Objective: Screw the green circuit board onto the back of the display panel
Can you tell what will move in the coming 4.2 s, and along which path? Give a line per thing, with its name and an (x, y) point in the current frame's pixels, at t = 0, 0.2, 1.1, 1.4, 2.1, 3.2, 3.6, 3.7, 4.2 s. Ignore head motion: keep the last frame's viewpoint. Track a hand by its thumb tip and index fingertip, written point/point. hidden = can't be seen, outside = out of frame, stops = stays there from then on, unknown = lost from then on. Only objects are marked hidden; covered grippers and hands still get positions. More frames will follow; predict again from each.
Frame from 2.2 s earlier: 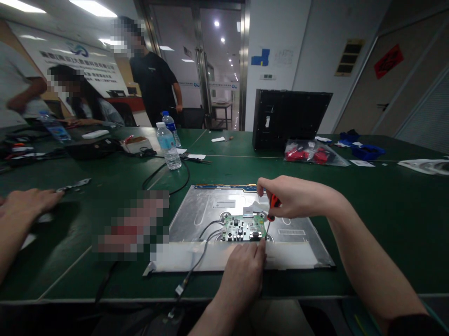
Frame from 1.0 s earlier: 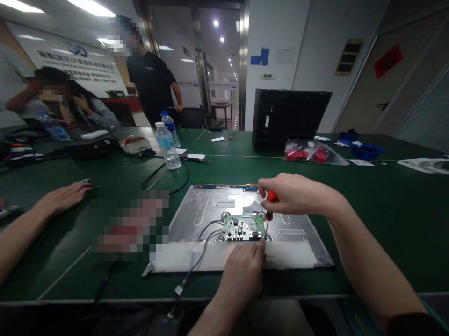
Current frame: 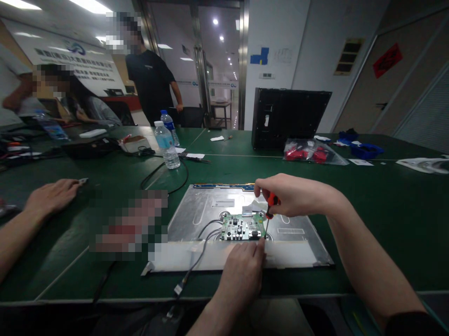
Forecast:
orange and black screwdriver: (271, 207) (272, 205) (272, 207) (272, 207) (271, 207) (276, 202) (311, 172) (326, 190) (295, 244)
left hand: (259, 257)/(264, 242) (258, 257)/(264, 242) (258, 257)/(264, 242) (259, 256)/(264, 242) (258, 257)/(264, 242) (258, 257)/(264, 242) (258, 256)/(266, 245) (256, 258)/(263, 246) (185, 235)/(187, 230)
right hand: (270, 214)/(257, 200) (262, 215)/(259, 198) (271, 210)/(261, 201) (271, 210)/(261, 202) (268, 211)/(259, 201) (273, 207)/(264, 194) (301, 174)/(300, 174) (307, 187)/(303, 191) (293, 242)/(286, 238)

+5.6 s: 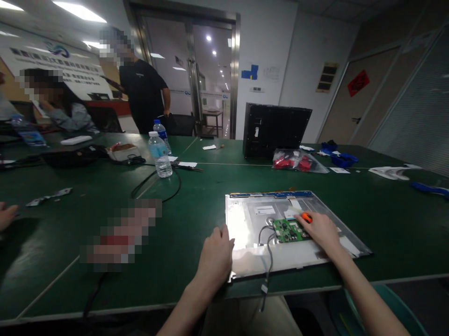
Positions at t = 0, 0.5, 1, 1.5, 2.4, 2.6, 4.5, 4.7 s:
orange and black screwdriver: (307, 218) (318, 220) (329, 216) (333, 204) (322, 211) (334, 223) (338, 224) (350, 219)
silver display panel: (286, 231) (297, 229) (306, 226) (314, 224) (323, 222) (328, 222) (353, 208) (361, 206)
green circuit board: (290, 230) (290, 230) (290, 230) (290, 230) (326, 222) (330, 221) (365, 212) (365, 212)
left hand: (228, 240)/(226, 231) (242, 240)/(242, 231) (254, 238)/(253, 233) (269, 235)/(267, 233) (284, 232)/(279, 231) (289, 231)/(281, 222) (282, 270)/(280, 261) (278, 277)/(279, 266)
right hand: (297, 215)/(301, 220) (314, 220)/(311, 221) (324, 217)/(325, 219) (323, 204)/(327, 209) (313, 215)/(316, 217) (325, 227)/(327, 228) (332, 223)/(340, 236) (347, 215)/(355, 227)

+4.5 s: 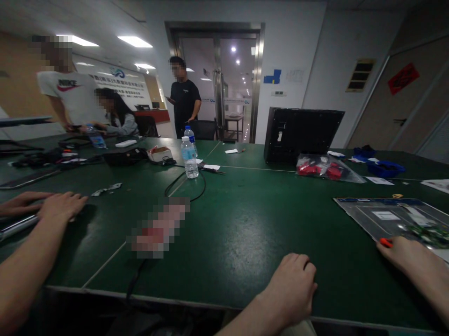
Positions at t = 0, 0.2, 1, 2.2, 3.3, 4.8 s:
orange and black screwdriver: (387, 244) (404, 240) (408, 244) (251, 303) (322, 270) (309, 251)
silver display panel: (410, 227) (421, 226) (427, 228) (334, 257) (273, 261) (264, 256)
green circuit board: (427, 234) (427, 234) (427, 234) (427, 234) (427, 234) (268, 256)
left hand: (318, 288)/(315, 277) (314, 296)/(314, 282) (315, 299)/(315, 282) (281, 243)/(285, 237) (223, 242)/(227, 232) (226, 251)/(236, 253)
right hand: (378, 241)/(390, 259) (399, 234)/(412, 251) (395, 245)/(408, 263) (247, 313)/(255, 300) (320, 268)/(308, 260) (305, 251)/(301, 251)

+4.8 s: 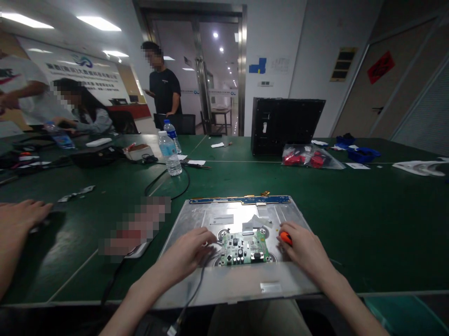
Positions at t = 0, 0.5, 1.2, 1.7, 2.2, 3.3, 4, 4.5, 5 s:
orange and black screwdriver: (286, 239) (277, 226) (271, 222) (233, 213) (238, 210) (280, 232) (283, 256) (282, 244) (293, 228)
green circuit board: (245, 248) (245, 248) (247, 249) (246, 249) (246, 249) (245, 238) (246, 250) stops
left hand: (204, 248)/(215, 248) (207, 246)/(212, 252) (224, 228)/(229, 233) (215, 224)/(221, 225) (213, 222)/(218, 221) (222, 234)/(226, 239) (218, 242)/(229, 238) (223, 261)/(229, 237) (218, 254)/(223, 234)
right hand: (282, 239)/(279, 239) (273, 229)/(270, 230) (272, 224)/(266, 225) (235, 220)/(229, 218) (235, 217)/(233, 215) (270, 232)/(264, 232) (278, 249)/(264, 245) (269, 258)/(263, 233) (281, 228)/(271, 219)

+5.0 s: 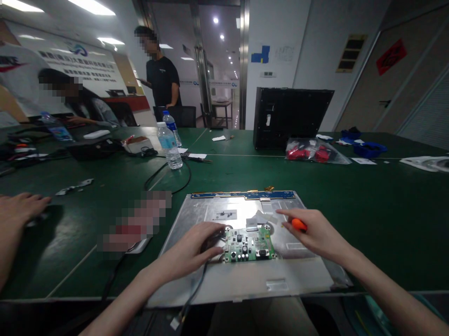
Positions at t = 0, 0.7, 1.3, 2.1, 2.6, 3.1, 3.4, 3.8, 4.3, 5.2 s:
orange and black screwdriver: (299, 225) (297, 211) (294, 219) (292, 218) (251, 196) (253, 199) (253, 198) (253, 199) (255, 194) (249, 181)
left hand: (220, 250)/(226, 230) (221, 217)/(219, 218) (210, 226)/(209, 232) (228, 227)/(226, 231) (228, 227)/(228, 229) (228, 231)/(228, 233) stops
right hand: (286, 225)/(275, 215) (296, 188)/(284, 205) (292, 193)/(285, 211) (290, 192)/(284, 210) (258, 176)/(250, 195) (260, 179)/(252, 196) (262, 179)/(254, 196) (261, 180)/(253, 197) (258, 183)/(256, 192) (239, 188)/(248, 165)

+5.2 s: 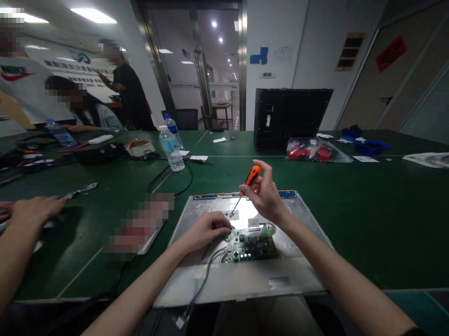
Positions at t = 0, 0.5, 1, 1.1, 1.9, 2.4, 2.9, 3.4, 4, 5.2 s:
orange and black screwdriver: (250, 181) (239, 192) (234, 197) (235, 196) (233, 197) (232, 200) stops
left hand: (229, 231)/(231, 234) (229, 231)/(230, 234) (229, 232)/(230, 234) (229, 232)/(230, 234) (228, 231)/(229, 235) (222, 243)/(232, 235) stops
right hand: (240, 188)/(249, 166) (233, 198)/(236, 173) (229, 203)/(231, 177) (229, 203)/(231, 177) (226, 205)/(228, 179) (225, 207)/(228, 181) stops

